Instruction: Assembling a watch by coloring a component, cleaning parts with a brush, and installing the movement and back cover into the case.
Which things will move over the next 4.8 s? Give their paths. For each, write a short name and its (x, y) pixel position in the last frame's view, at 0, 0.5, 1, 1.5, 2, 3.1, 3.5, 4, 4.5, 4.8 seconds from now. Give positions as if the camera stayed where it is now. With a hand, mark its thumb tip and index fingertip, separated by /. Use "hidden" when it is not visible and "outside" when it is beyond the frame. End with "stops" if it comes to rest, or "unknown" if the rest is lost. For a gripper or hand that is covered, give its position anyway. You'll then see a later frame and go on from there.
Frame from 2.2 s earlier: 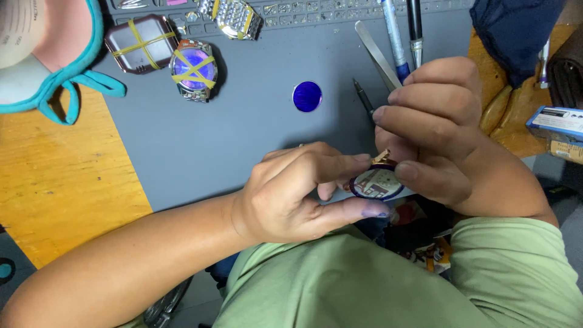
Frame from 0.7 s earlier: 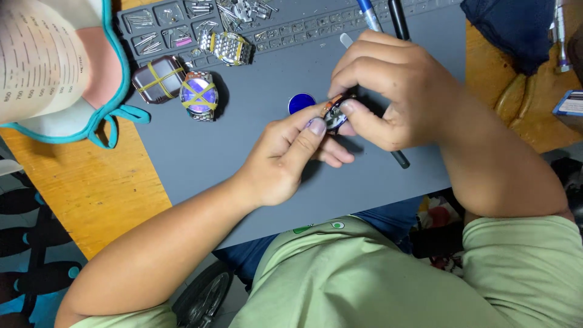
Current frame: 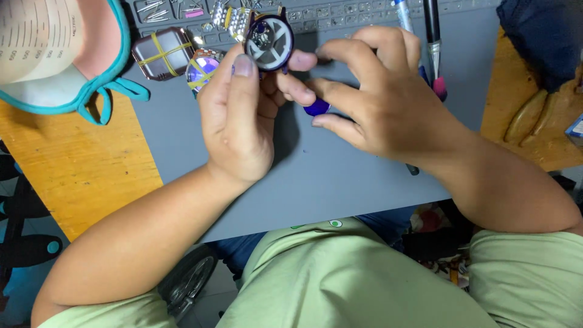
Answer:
purple and rose-gold watch case: (270, 42) (316, 74) (324, 73) (325, 73) (323, 74) (324, 75) (326, 74) (329, 74) (328, 74) (334, 77)
round watch back cover, blue inside: (316, 105) (370, 107) (349, 91) (377, 82) (378, 94) (373, 98) (378, 98) (367, 87) (359, 97) (381, 95)
left hand: (244, 66)/(284, 49) (289, 88)/(321, 60) (294, 81)/(331, 65) (299, 87)/(327, 61) (299, 89)/(323, 60) (305, 92)/(325, 58) (306, 90)/(324, 59) (307, 87)/(327, 59) (306, 91)/(323, 56) (315, 99)/(329, 61)
right hand: (319, 117)/(315, 81) (360, 103)/(375, 105) (366, 93)/(371, 56) (386, 86)/(383, 53) (378, 88)/(395, 96) (373, 96)/(389, 82) (385, 100)/(386, 86) (367, 100)/(380, 83) (355, 102)/(368, 87) (365, 90)/(363, 81)

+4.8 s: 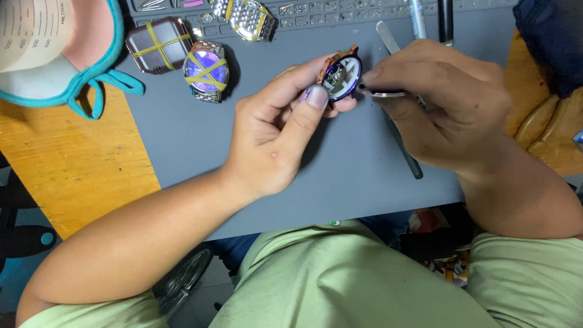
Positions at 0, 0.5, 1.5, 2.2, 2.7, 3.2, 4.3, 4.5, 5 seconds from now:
purple and rose-gold watch case: (341, 77) (337, 76) (339, 82) (347, 82) (347, 87) (350, 89) stops
round watch back cover, blue inside: (386, 94) (371, 79) (356, 82) (367, 83) (360, 91) stops
left hand: (320, 99)/(336, 58) (313, 96)/(328, 57) (327, 108)/(334, 67) (325, 108)/(343, 65) (333, 115)/(339, 63) (334, 119)/(341, 69) (335, 119)/(345, 72) (335, 118)/(344, 71) (332, 113)/(342, 70)
right hand: (372, 91)/(372, 82) (374, 88)/(378, 48) (349, 105)/(360, 56) (359, 101)/(375, 61) (353, 111)/(371, 87) (350, 110)/(364, 89) (350, 106)/(363, 93) (351, 107)/(368, 95) (356, 106)/(360, 97)

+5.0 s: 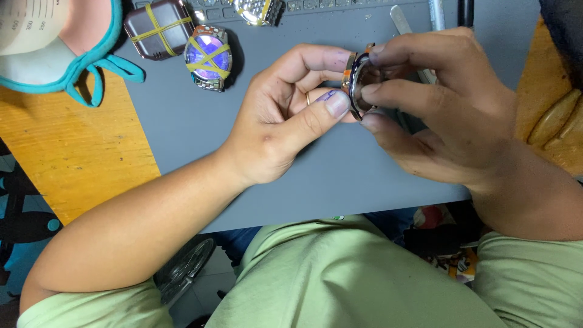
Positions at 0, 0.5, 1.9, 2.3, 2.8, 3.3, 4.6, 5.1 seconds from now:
left hand: (338, 108)/(350, 62) (341, 114)/(353, 68) (337, 111)/(353, 68) (340, 112)/(361, 70) (341, 106)/(354, 65) (343, 101)/(359, 50) (343, 103)/(360, 49) (341, 101)/(354, 49)
right hand: (363, 101)/(369, 92) (362, 113)/(387, 92) (360, 104)/(364, 87) (359, 109)/(369, 88) (371, 93)/(374, 73) (368, 102)/(382, 71) (370, 100)/(394, 62) (367, 100)/(398, 63)

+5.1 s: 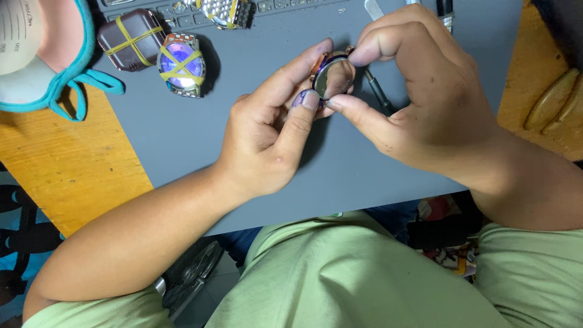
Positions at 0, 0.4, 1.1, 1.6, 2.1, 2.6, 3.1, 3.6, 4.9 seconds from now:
purple and rose-gold watch case: (332, 77) (331, 78) (327, 77) (330, 84) (334, 98) (347, 111) (344, 117) (339, 122) (335, 96)
round watch back cover, blue inside: (336, 79) (335, 80) (330, 80) (330, 89) (336, 103) hidden hidden hidden hidden
left hand: (312, 100)/(319, 47) (312, 98)/(319, 47) (316, 103)/(320, 51) (311, 102)/(319, 56) (310, 115)/(326, 82) (323, 120)/(335, 92) (318, 125)/(332, 104) (322, 136)/(332, 121) (309, 105)/(314, 90)
right hand: (341, 97)/(363, 58) (339, 98)/(364, 57) (334, 95)/(355, 62) (341, 102)/(353, 79) (341, 102)/(355, 97) (355, 99)/(355, 99) (353, 118)/(360, 106) (345, 128)/(356, 116) (338, 104)/(343, 80)

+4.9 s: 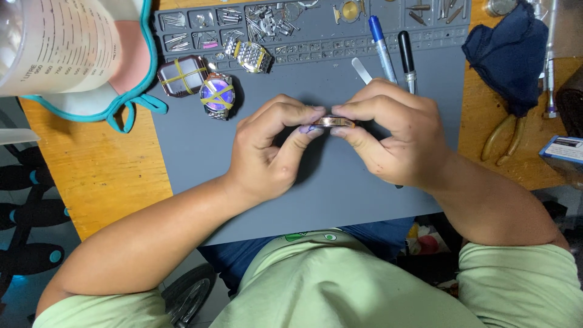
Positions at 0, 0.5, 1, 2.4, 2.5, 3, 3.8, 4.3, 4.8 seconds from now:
purple and rose-gold watch case: (333, 122) (364, 110) (379, 112) (388, 90) (389, 88) (383, 101) (380, 105) (378, 93) (381, 94)
round watch back cover, blue inside: hidden (364, 115) (382, 114) hidden hidden hidden hidden hidden hidden
clear measuring jug with ice: (50, 44) (50, 44) (50, 44) outside outside outside outside outside outside
left hand: (315, 127)/(320, 116) (321, 157)/(320, 120) outside outside outside outside outside unknown
right hand: (335, 129)/(339, 112) (351, 118)/(351, 94) (361, 110)/(361, 113) (362, 109)/(364, 92) (361, 111)/(364, 93) (361, 114)/(362, 91) (362, 121)/(362, 94) (358, 110)/(360, 80) (366, 111)/(361, 75)

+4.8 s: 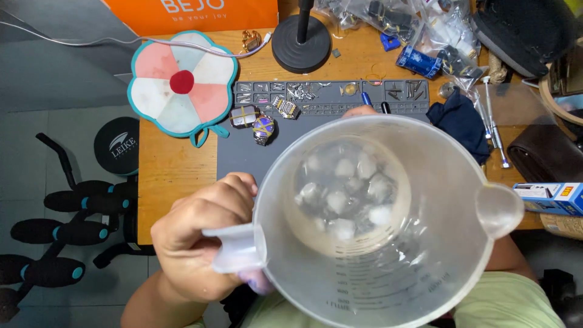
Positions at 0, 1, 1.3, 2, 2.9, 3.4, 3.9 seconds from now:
clear measuring jug with ice: (369, 221) (383, 226) (404, 246) (405, 235) (297, 177) (149, 74) (183, 77)
left hand: (267, 272)/(240, 244) (272, 293)/(259, 267) (261, 303)/(247, 327) (223, 270)/(207, 322) (192, 232)/(182, 210) (100, 111)/(112, 119) unknown
right hand: (351, 143)/(346, 121) (352, 143)/(349, 124) (351, 136)/(349, 121) (350, 136)/(346, 122) (359, 147)/(354, 120) (347, 141)/(348, 139) (354, 136)/(344, 128)

